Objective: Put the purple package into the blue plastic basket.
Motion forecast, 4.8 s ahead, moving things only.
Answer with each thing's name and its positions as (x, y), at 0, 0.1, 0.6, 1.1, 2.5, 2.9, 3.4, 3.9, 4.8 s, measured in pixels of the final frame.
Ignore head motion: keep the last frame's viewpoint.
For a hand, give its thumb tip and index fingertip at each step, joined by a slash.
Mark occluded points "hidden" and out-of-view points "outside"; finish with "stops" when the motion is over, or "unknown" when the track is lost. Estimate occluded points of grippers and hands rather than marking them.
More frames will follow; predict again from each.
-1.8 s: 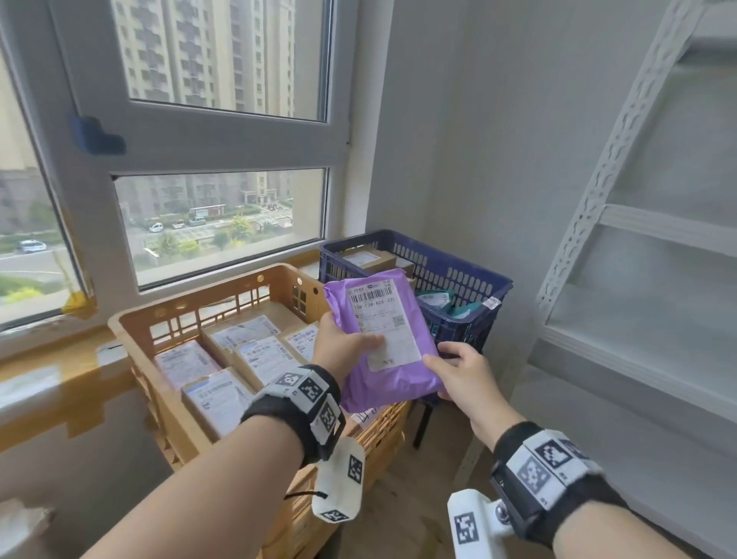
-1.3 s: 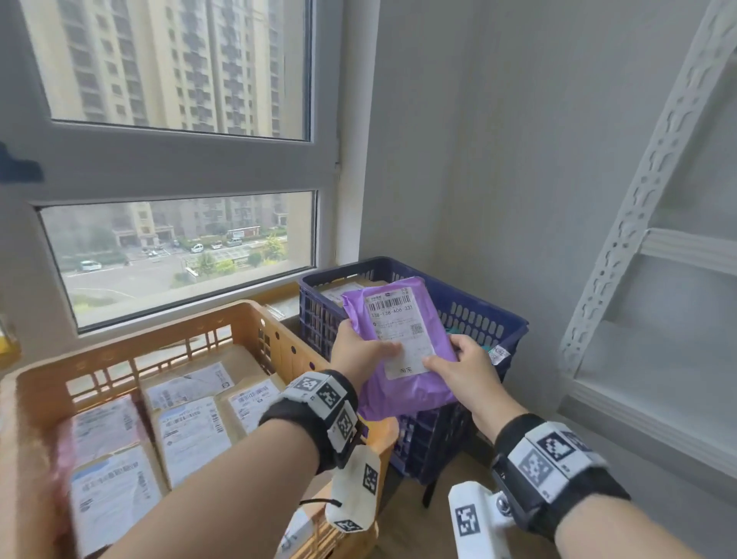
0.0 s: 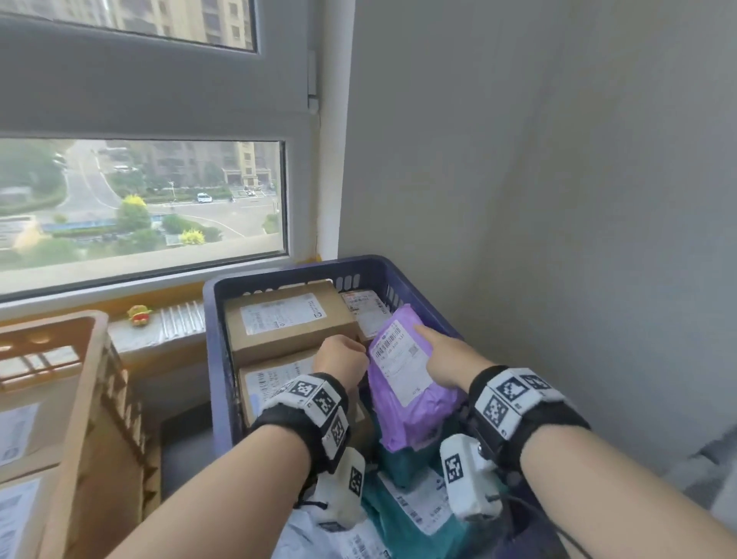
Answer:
purple mailer package: (408, 378) (400, 385) (393, 401) (398, 408) (412, 434) stops
teal mailer package: (417, 507) (417, 507) (417, 507) (417, 507) (417, 507) (418, 512) (419, 520) (402, 504) (397, 414)
left hand: (360, 360)/(372, 352) (350, 363)/(363, 356) (348, 364)/(358, 358) (350, 375)/(358, 365) (354, 386)/(370, 377) (353, 393)/(367, 380) (350, 395)/(369, 382) (353, 403)/(377, 391) (359, 387)/(358, 363)
right hand: (441, 359)/(414, 318) (428, 370)/(403, 330) (389, 439)/(389, 383) (424, 447)/(374, 396) unknown

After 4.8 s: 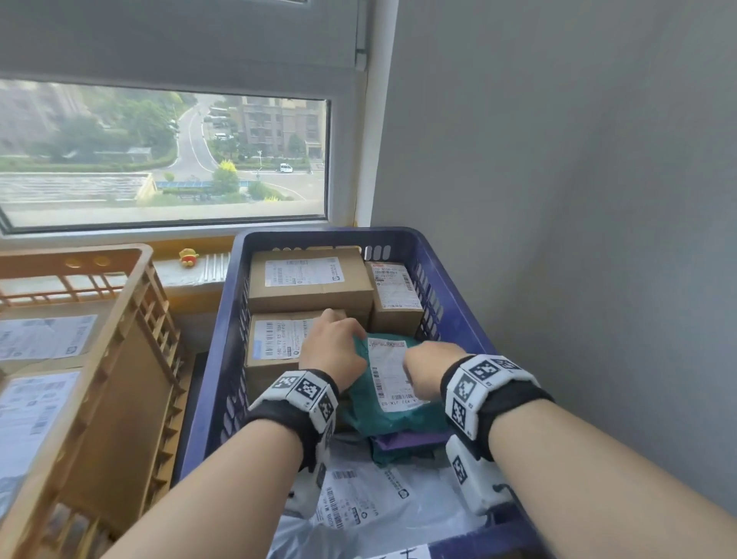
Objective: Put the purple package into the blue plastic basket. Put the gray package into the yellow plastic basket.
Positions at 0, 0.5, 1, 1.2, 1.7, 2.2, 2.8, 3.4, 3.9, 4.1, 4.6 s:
teal mailer package: (391, 386) (387, 389) (383, 399) (383, 399) hidden hidden hidden hidden hidden hidden hidden
left hand: (361, 353)/(365, 330) (346, 373)/(347, 310) (353, 375)/(336, 323) (340, 354)/(322, 327) (69, 348)/(90, 344) outside unknown
right hand: (416, 387)/(413, 379) (371, 428)/(369, 366) (358, 372)/(363, 334) (340, 352)/(362, 347) (111, 339)/(131, 345) outside unknown

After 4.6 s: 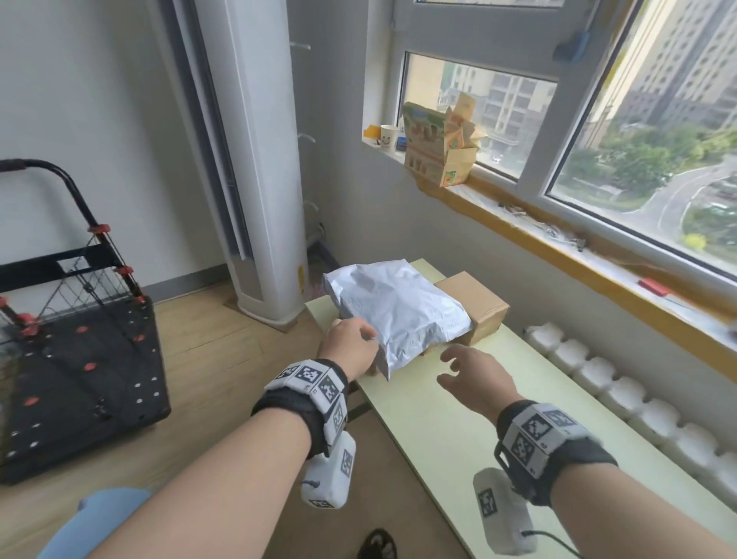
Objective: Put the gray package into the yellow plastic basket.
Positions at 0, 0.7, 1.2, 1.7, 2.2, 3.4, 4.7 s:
gray mailer package: (397, 308) (390, 313) (390, 314) (423, 246) (502, 214) (552, 237) (657, 410)
left hand: (369, 338)/(376, 334) (362, 268)/(358, 253) (377, 281)/(365, 272) (377, 208)/(385, 211) (418, 191)/(427, 184) (500, 190)/(456, 159) (620, 320)/(616, 330)
right hand: (441, 373)/(441, 357) (429, 342)/(409, 291) (417, 328)/(405, 298) (459, 243)/(451, 224) (561, 231)/(550, 234) (576, 273)/(580, 260) outside

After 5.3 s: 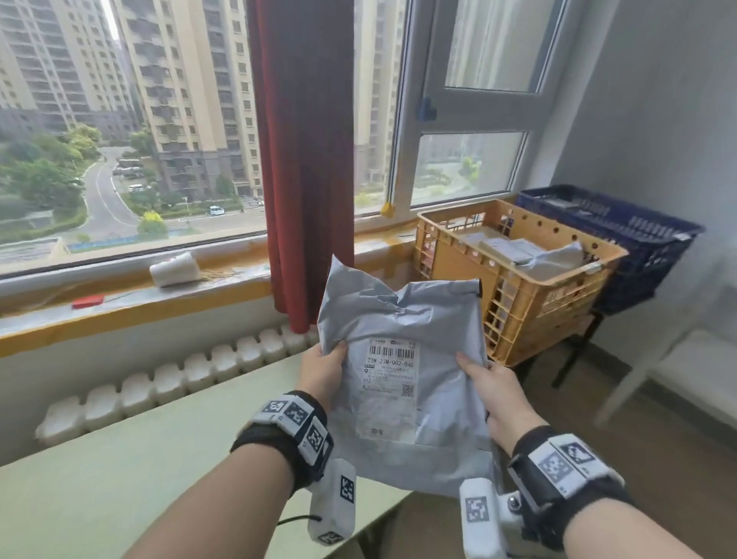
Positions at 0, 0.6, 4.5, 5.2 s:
gray mailer package: (403, 380) (578, 358) (543, 267) (575, 249)
left hand: (345, 342)/(352, 351) (503, 320)/(512, 326) (523, 253)/(522, 258) (578, 254)/(549, 256)
right hand: (454, 353)/(453, 358) (581, 389)/(586, 379) (549, 295)/(549, 297) (567, 268)/(563, 272)

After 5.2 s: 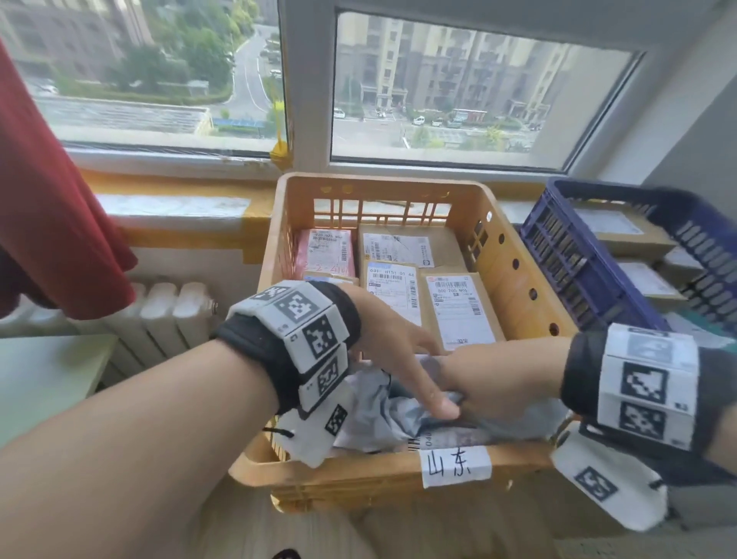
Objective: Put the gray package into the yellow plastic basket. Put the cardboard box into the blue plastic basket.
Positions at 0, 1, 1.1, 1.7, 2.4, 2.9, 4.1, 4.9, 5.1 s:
gray mailer package: (403, 409) (436, 413) (434, 418) (422, 413) (422, 413) (422, 413) hidden hidden hidden
left hand: (447, 409)/(434, 357) (427, 321)/(412, 301) (425, 382)/(393, 358) (417, 339)/(402, 342) (402, 334)/(382, 294) (355, 321)/(336, 291) outside outside outside
right hand: (446, 408)/(446, 405) (459, 415)/(432, 363) (461, 428)/(429, 373) (429, 322)/(434, 325) (419, 303)/(419, 281) (353, 307)/(360, 295) outside outside outside

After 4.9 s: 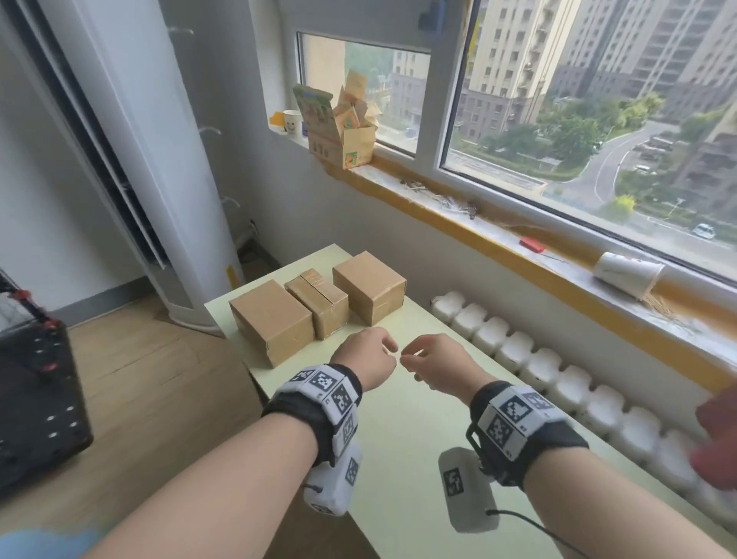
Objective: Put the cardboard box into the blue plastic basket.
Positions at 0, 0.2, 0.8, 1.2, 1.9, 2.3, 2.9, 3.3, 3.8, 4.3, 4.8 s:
brown cardboard box: (370, 287) (370, 287) (370, 287) (371, 284) (383, 288) (439, 280) (500, 266) (537, 250) (569, 279) (626, 323) (640, 404)
left hand: (391, 355)/(400, 349) (377, 336)/(385, 332) (359, 260)/(371, 261) (356, 262)/(361, 250) (363, 270)/(368, 258) (400, 278)/(424, 248) (484, 275)/(474, 246) (517, 255)/(515, 261) (556, 273)/(545, 290) (596, 300)/(592, 326) (607, 376)/(601, 392)
right hand: (404, 356)/(401, 358) (406, 351)/(403, 352) (383, 287)/(393, 277) (370, 300)/(396, 271) (381, 303)/(411, 266) (449, 250)/(487, 251) (559, 236)/(572, 263) (568, 233)/(560, 266) (601, 272)/(577, 283) (671, 328)/(636, 331) (700, 414)/(655, 417)

